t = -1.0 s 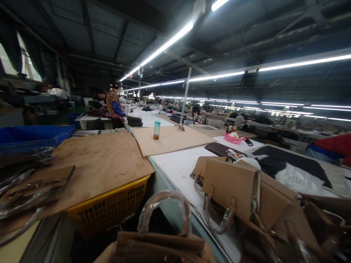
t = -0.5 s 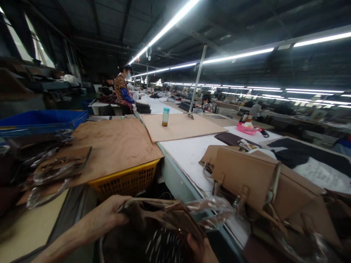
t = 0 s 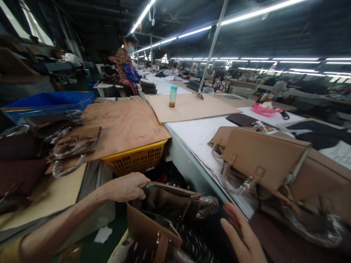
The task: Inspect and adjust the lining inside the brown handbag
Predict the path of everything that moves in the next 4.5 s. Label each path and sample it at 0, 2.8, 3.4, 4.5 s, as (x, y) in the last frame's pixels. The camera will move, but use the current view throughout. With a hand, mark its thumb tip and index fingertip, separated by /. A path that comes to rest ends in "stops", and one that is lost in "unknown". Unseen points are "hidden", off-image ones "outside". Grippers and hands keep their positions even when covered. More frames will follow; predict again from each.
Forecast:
brown handbag with plastic-wrapped handles: (162, 218) (185, 224) (192, 221) (188, 221)
left hand: (141, 198)/(143, 198) (179, 191)/(175, 196) (181, 188)/(176, 193) (178, 187)/(176, 192)
right hand: (225, 221)/(224, 205) (217, 212)/(218, 217) (219, 206)/(219, 216) (216, 206)/(217, 220)

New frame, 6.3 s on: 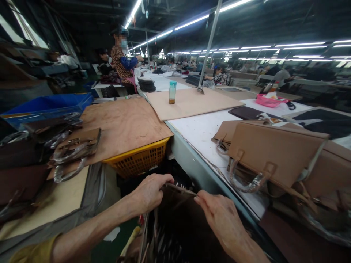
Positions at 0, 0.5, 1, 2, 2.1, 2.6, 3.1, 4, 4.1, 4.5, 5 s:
brown handbag with plastic-wrapped handles: (181, 226) (180, 227) (179, 229) (181, 230) (181, 230) (180, 231) (177, 233) (183, 217) (181, 211) (178, 209) (172, 217)
left hand: (158, 195)/(174, 190) (160, 195)/(171, 198) (164, 194)/(172, 198) (169, 192)/(174, 198) (169, 192)/(174, 200) (171, 191)/(174, 200) (162, 196)/(173, 182) (150, 218)/(160, 180) (153, 199)/(163, 180) (154, 193)/(162, 185) (162, 202)/(170, 196)
right hand: (197, 197)/(201, 210) (197, 194)/(200, 203) (189, 191)/(189, 199) (183, 191)/(181, 195) (180, 193)/(179, 193) (178, 191)/(178, 197) (173, 191)/(173, 198) (180, 172)/(183, 179) (182, 166)/(187, 172) (191, 190)/(198, 199) (197, 208)/(205, 221)

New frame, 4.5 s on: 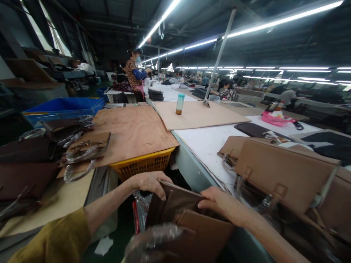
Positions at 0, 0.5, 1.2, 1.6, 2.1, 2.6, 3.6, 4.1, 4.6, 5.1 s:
brown handbag with plastic-wrapped handles: (186, 223) (180, 231) (178, 238) (183, 238) (194, 247) (195, 251) (195, 256) (194, 257) (197, 261) (194, 257)
left hand: (164, 203)/(171, 195) (173, 214)/(179, 209) (174, 209)/(177, 213) (172, 206)/(179, 214) (178, 210)/(187, 216) (188, 209)/(188, 218) (188, 211)/(187, 221) (192, 215)/(188, 223) (194, 215)/(191, 224) (188, 215)/(186, 222)
right hand: (200, 204)/(206, 214) (205, 226)/(213, 240) (205, 231)/(212, 244) (204, 233)/(211, 248) (205, 235)/(214, 245) (203, 216)/(211, 237) (201, 213)/(214, 236) (202, 215)/(207, 238) (201, 220)/(204, 235) (205, 223)/(211, 242)

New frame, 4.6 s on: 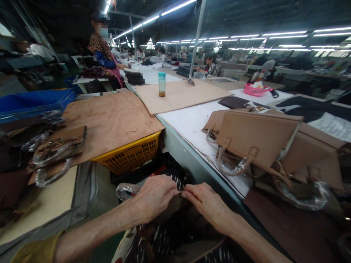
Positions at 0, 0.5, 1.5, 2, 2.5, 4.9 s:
brown handbag with plastic-wrapped handles: (178, 226) (175, 224) (179, 223) (173, 219) (157, 224) hidden
left hand: (175, 189)/(173, 198) (169, 190)/(169, 196) (171, 191)/(162, 203) (168, 206)/(163, 209) (153, 208)/(147, 204) unknown
right hand: (182, 192)/(186, 203) (185, 193)/(192, 207) (199, 200)/(206, 211) (198, 199)/(198, 209) (179, 192)/(177, 183) (272, 185)/(263, 181)

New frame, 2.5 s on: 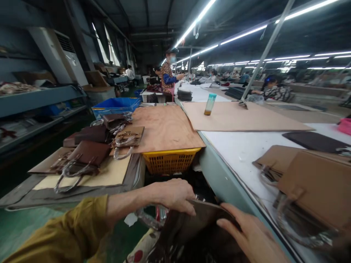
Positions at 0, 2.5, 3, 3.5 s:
brown handbag with plastic-wrapped handles: (318, 188) (318, 188) outside (305, 192)
right hand: (221, 215)/(218, 206) outside outside (303, 229)/(290, 222)

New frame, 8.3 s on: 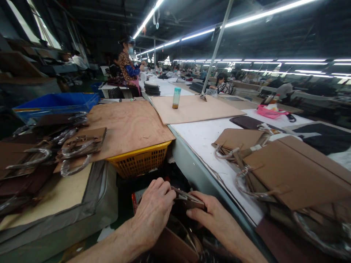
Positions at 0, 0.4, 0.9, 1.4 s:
left hand: (171, 199)/(173, 203) (173, 217)/(175, 225) (171, 212)/(184, 207) (166, 218)/(184, 210)

